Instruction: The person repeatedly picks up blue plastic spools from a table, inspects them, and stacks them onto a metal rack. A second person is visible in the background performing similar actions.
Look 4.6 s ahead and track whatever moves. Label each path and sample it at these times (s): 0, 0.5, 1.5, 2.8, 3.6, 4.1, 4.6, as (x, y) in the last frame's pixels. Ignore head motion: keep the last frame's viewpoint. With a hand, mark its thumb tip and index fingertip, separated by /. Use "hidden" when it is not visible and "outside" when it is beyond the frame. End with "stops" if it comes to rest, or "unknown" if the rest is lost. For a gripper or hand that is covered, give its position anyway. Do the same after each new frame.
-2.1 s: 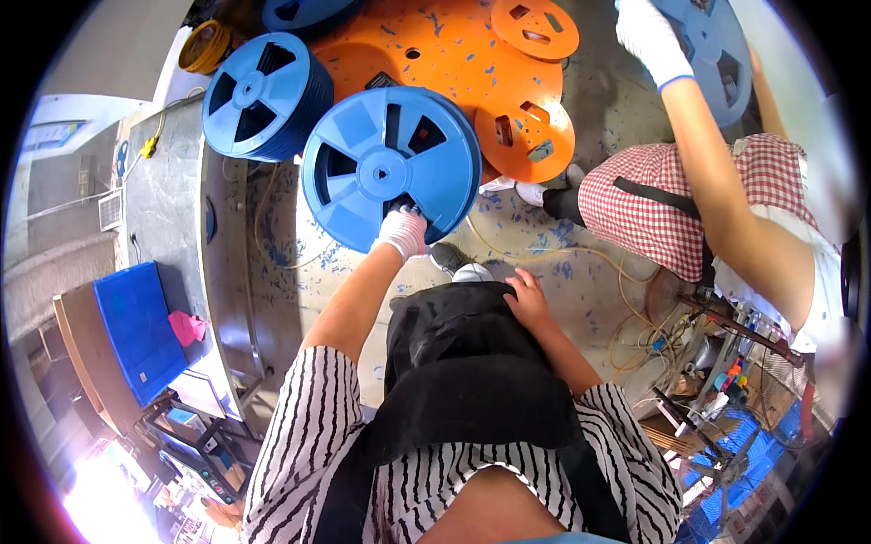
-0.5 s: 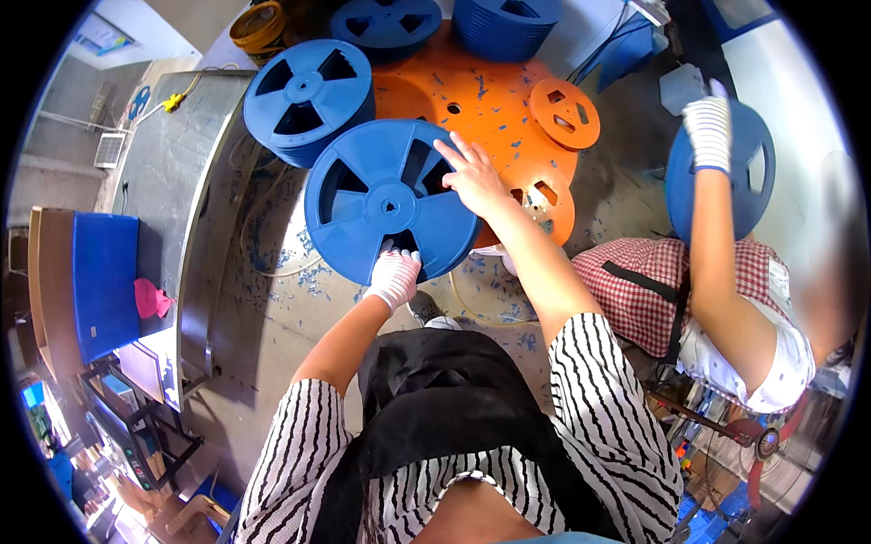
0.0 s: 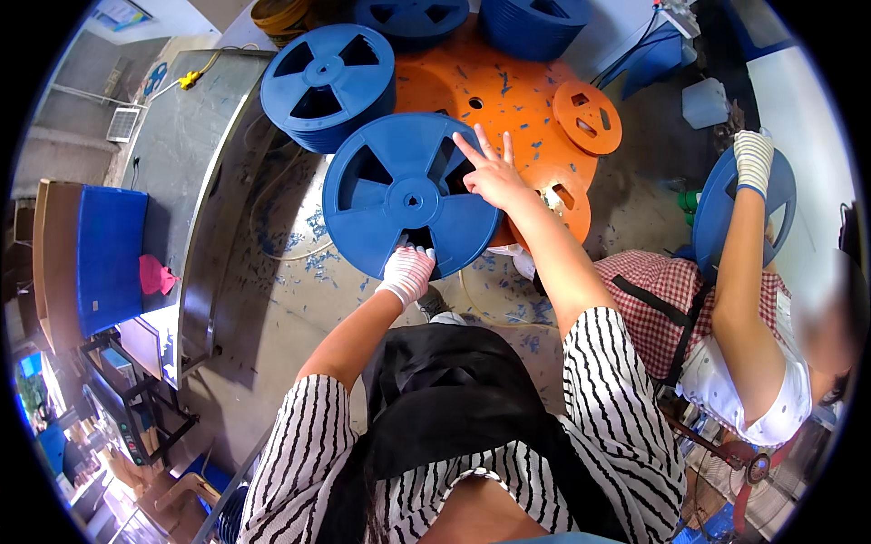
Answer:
stack of blue plastic spools: (411, 199) (404, 184) (298, 406) (357, 494) (346, 460) (346, 450) (367, 488)
blue plastic spool: hidden hidden hidden (330, 475) (324, 394) (313, 400) (344, 422)
left hand: (420, 273)/(423, 256) (427, 268)/(423, 247) (291, 453)/(287, 431) (357, 522)/(355, 507) (355, 481)/(354, 469) (360, 483)/(356, 468) (376, 517)/(372, 502)
right hand: (478, 188)/(479, 194) (561, 241)/(550, 231) (386, 328)/(386, 321) (329, 456)/(346, 448) (335, 364)/(337, 376) (312, 366)/(318, 376) (347, 392)/(351, 401)

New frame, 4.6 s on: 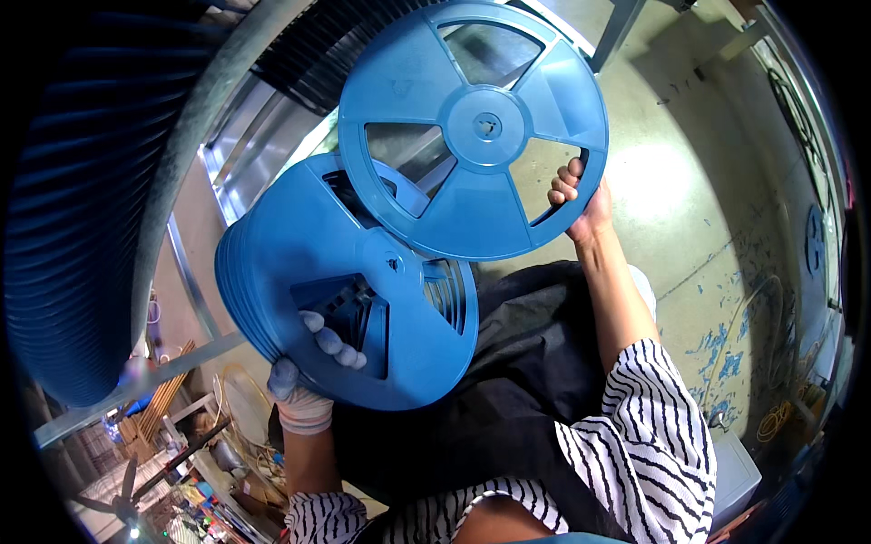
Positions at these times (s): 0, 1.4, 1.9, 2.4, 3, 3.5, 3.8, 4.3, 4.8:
stack of blue plastic spools: (354, 279) (303, 373) (310, 385) (327, 368) (359, 365) (335, 364) (338, 355) (358, 373) (356, 371)
blue plastic spool: hidden hidden hidden hidden (382, 320) (550, 220) (567, 201) (567, 189) (611, 217)
left hand: (280, 366)/(313, 314) (307, 439)/(329, 374) (321, 451)/(340, 382) (231, 431)/(270, 408) (218, 399)/(255, 391) (223, 407)/(263, 393) (228, 417)/(262, 392) (272, 439)/(295, 385) (277, 454)/(291, 376)
right hand: (589, 157)/(576, 168) (338, 10)/outside (338, 5)/outside (511, 363)/(497, 298) (506, 418)/(489, 384) (682, 272)/(663, 272) (672, 260)/(658, 259) (676, 253)/(659, 251) (697, 279)/(654, 255)

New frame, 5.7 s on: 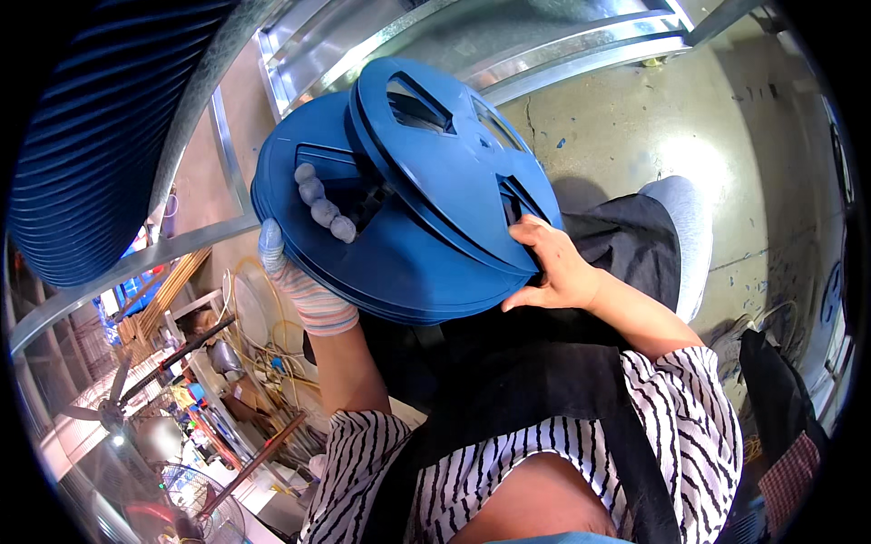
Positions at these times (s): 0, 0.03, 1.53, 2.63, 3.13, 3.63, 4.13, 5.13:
stack of blue plastic spools: (381, 228) (381, 229) (365, 256) (308, 274) (327, 291) (367, 287) (386, 259) (405, 237)
blue plastic spool: (465, 156) (466, 154) (523, 102) hidden hidden hidden hidden hidden
blue plastic spool: hidden hidden hidden hidden hidden hidden (461, 194) (590, 125)
left hand: (264, 228)/(305, 164) (264, 227)/(307, 164) (290, 307)/(324, 240) (296, 334)/(340, 271) (329, 357)/(357, 276) (274, 374)/(284, 314) (297, 317)/(326, 255) (353, 273)/(380, 219)
right hand: (507, 315)/(506, 237) (510, 316)/(509, 237) (681, 88)/(642, 114) outside (414, 36)/(392, 9) (519, 325)/(489, 283) (600, 263)/(599, 256) (712, 157)/(687, 153)

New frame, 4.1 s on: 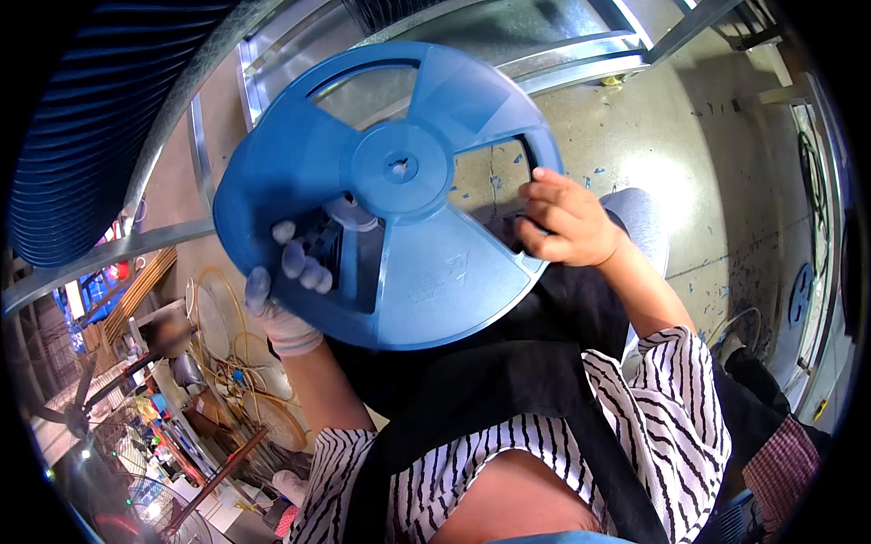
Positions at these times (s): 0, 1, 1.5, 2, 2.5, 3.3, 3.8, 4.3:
stack of blue plastic spools: (333, 231) (353, 216) (356, 223) (359, 220) (374, 207) (376, 240) (344, 228) (393, 215)
blue plastic spool: (400, 177) (519, 127) (533, 107) (542, 102) (565, 97) (447, 178) (587, 128) (598, 141)
left hand: (251, 275)/(283, 224) (305, 240)/(333, 202) (312, 255)/(324, 228) (291, 274)/(307, 231) (279, 296)/(304, 233) (287, 274)/(329, 219) (253, 310)/(274, 284) (261, 319)/(284, 301)
right hand: (529, 238)/(525, 227) (635, 144)/(611, 145) (638, 151)/(622, 144) (640, 149)/(626, 140) (652, 171)/(623, 152) (509, 311)/(509, 265) (676, 188)/(660, 186) (656, 199)/(653, 188)

